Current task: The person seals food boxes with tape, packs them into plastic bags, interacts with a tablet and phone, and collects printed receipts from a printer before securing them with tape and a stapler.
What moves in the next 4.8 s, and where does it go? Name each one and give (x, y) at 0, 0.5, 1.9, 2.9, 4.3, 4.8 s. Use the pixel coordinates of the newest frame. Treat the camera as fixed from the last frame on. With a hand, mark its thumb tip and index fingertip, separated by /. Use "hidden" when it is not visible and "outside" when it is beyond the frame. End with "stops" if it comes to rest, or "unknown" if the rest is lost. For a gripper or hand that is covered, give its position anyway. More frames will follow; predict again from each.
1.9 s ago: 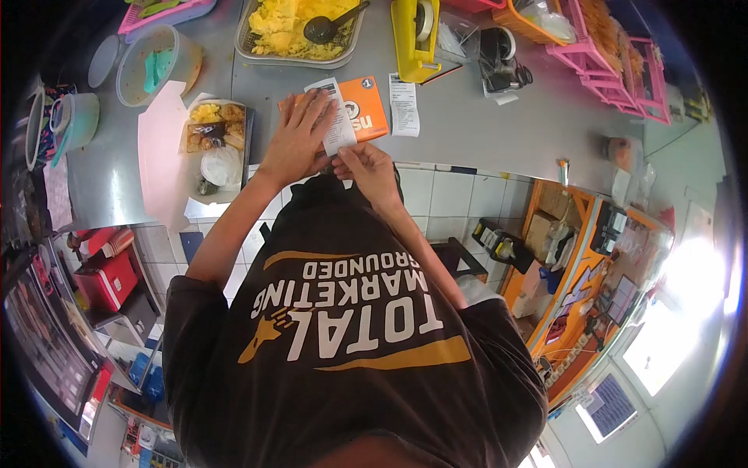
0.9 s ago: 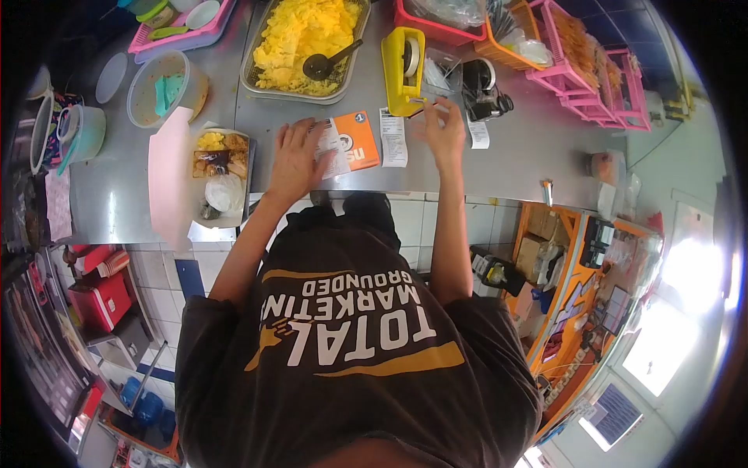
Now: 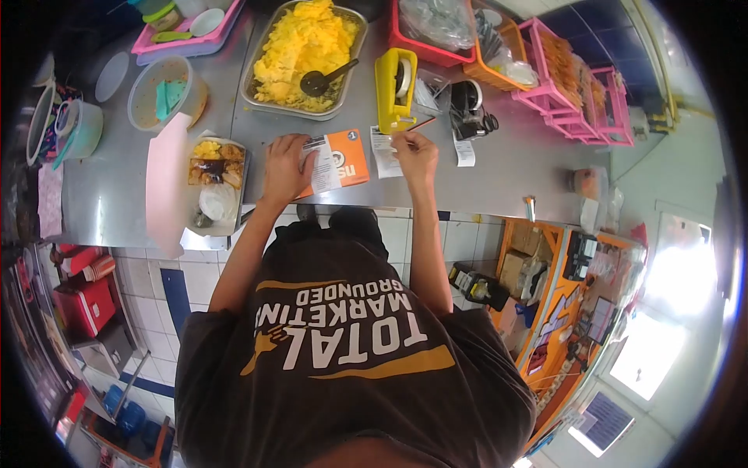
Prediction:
orange food box: (326, 163) (327, 178) (554, 179) (555, 165) stops
orange food box: (210, 184) (210, 184) (210, 184) (206, 189) (294, 171) (299, 166)
white paper receipt: (321, 164) (330, 178) (554, 184) (561, 164) stops
left hand: (311, 154)/(306, 138) (321, 166)/(319, 148) (542, 191)/(558, 164) (217, 229)/(207, 234) (249, 134)/(243, 121) (266, 115)/(269, 107)
right hand: (393, 135)/(394, 136) (320, 147)/(332, 143) (567, 244)/(578, 242) (286, 161)/(281, 151) (356, 140)/(358, 132) (350, 120)/(348, 120)

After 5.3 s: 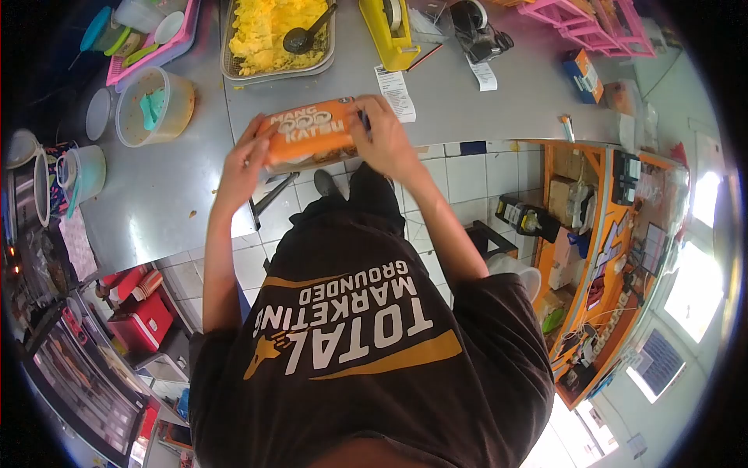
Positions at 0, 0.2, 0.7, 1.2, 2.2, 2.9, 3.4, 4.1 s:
orange food box: (311, 133) (307, 137) (311, 136) (312, 142) (307, 135) (305, 131) (312, 125) (334, 111)
left hand: (265, 142)/(274, 128) (271, 147)/(263, 126) (260, 135)/(262, 135) (290, 168)/(280, 117) (299, 169)/(314, 128) (310, 160)/(324, 124) (322, 154)/(325, 116) (329, 151)/(331, 111)
right hand: (358, 118)/(354, 99) (351, 134)/(357, 109) (360, 113)/(354, 115) (359, 156)/(366, 138) (362, 141)/(359, 128) (414, 41)/(407, 42) (393, 107)/(390, 106) (351, 142)/(357, 136)

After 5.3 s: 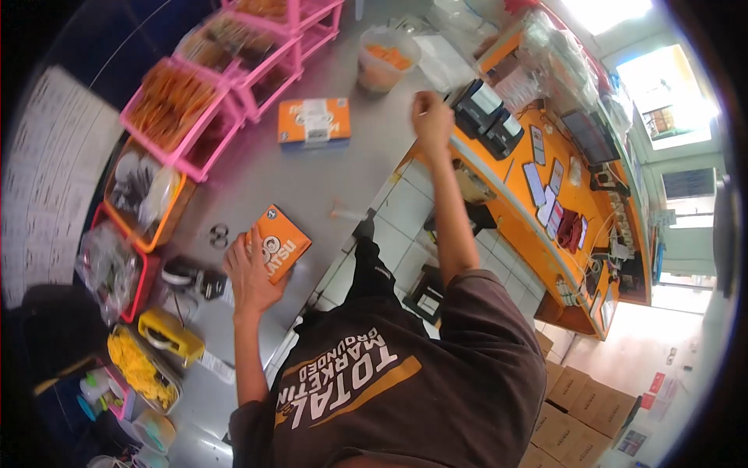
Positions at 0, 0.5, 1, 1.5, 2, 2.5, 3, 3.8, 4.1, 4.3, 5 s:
orange food box: (271, 245) (295, 170) stops
clear plastic bag: hidden (440, 57) (443, 48) (467, 9) (532, 29) (527, 61) (529, 55) (524, 250) (514, 300) (521, 307) (525, 310)
clear jug of orange food: (385, 60) (385, 60) (385, 60) (385, 60) (385, 60) (389, 22) outside stops
left hand: (282, 270)/(251, 223) (294, 178)/(312, 131) (441, 73)/(438, 56) (444, 69)/(435, 55) (425, 83)/(419, 88) (391, 20)/(389, 31) (418, 17)/(421, 21) (488, 238)/(490, 244) (497, 293)/(497, 296) (519, 301)/(518, 304) (528, 302)/(527, 305)
right hand: (417, 98)/(418, 96) (429, 61)/(429, 59) (441, 46)/(440, 49) (488, 10)/(482, 11) (591, 22)/(590, 28) (549, 59)/(551, 63) (559, 57)/(562, 57) (580, 252)/(570, 250) (544, 299)/(537, 297) (537, 312)/(535, 317) (533, 321)/(536, 309)

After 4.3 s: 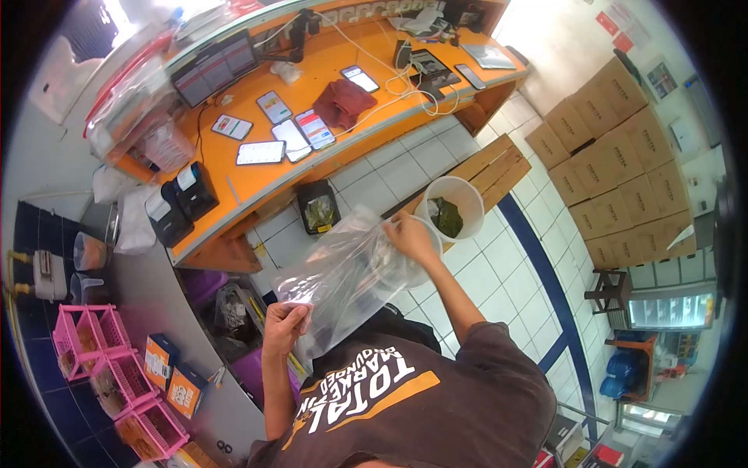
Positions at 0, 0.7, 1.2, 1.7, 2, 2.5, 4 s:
clear plastic bag: (341, 275) (334, 287) (336, 289) (342, 247) (329, 265) (328, 267) (245, 271)
left hand: (305, 306)/(312, 304) (337, 266)/(339, 270) (316, 271)/(323, 275) (291, 273)/(291, 277) (323, 264)/(327, 267) (312, 266)/(314, 273) (241, 284)/(247, 288)
right hand: (385, 226)/(396, 224) (352, 284)/(348, 261) (332, 271)/(333, 271) (357, 233)/(360, 233) (331, 263)/(333, 265) (336, 246)/(340, 247) (197, 88)/(203, 77)

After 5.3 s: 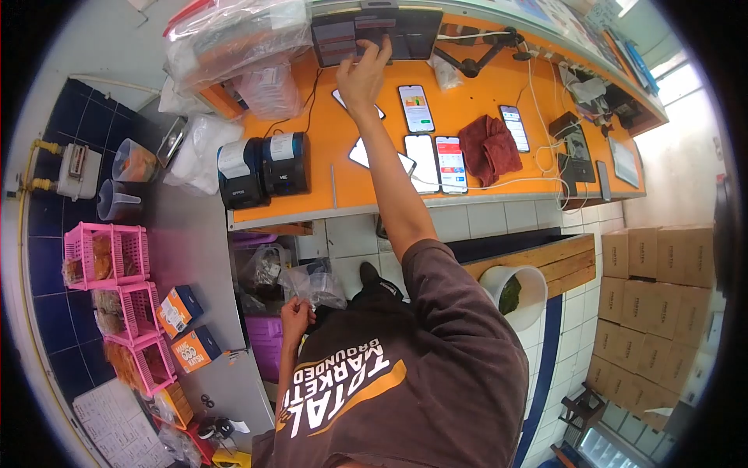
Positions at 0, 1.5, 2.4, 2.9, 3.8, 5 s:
clear plastic bag: (312, 285) (320, 308) (306, 394) (302, 403) (323, 377) (304, 325)
left hand: (306, 299)/(309, 307) (295, 314)/(288, 307) (284, 372)/(287, 370) (282, 383)/(285, 384) (294, 363)/(290, 371) (291, 310)/(280, 310)
right hand: (351, 57)/(363, 44) (326, 280)/(331, 270) (307, 378)/(292, 368) (307, 390)/(298, 380) (345, 361)/(347, 359) (311, 297)/(317, 293)

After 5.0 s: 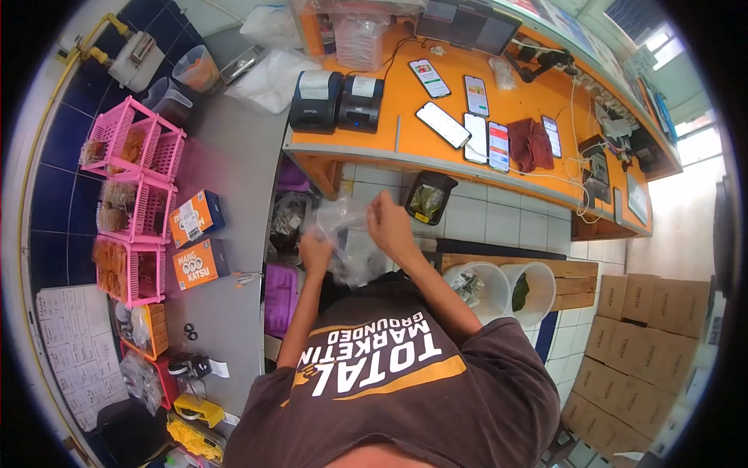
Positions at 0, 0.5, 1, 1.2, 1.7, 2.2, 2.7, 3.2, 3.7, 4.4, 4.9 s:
orange food box: (200, 264) (200, 264) (196, 265) (202, 267) (192, 300) (224, 321) (196, 340) (200, 335) (214, 331) (196, 326) (201, 315)
clear plastic bag: (348, 242) (345, 242) (310, 251) (293, 245) (194, 252) (190, 307) (191, 345) (198, 351) (209, 346) (175, 334) (183, 331)
left hand: (337, 227)/(322, 227) (314, 237)/(311, 234) (209, 280)/(192, 244) (203, 286)/(195, 241) (181, 322)/(143, 265) (188, 321)/(187, 333) (169, 352)/(174, 343) (201, 321)/(173, 322) (213, 328)/(173, 316) (214, 362)/(174, 330) (205, 311)/(190, 308)
right hand: (370, 208)/(377, 205) (358, 222)/(361, 213) (328, 199)/(334, 201) (299, 200)/(315, 202) (177, 210)/(193, 214) (234, 328)/(233, 319) (253, 379)/(255, 371) (161, 326)/(156, 313) (191, 300)/(191, 293) (153, 297)/(161, 297) (152, 315)/(159, 313)

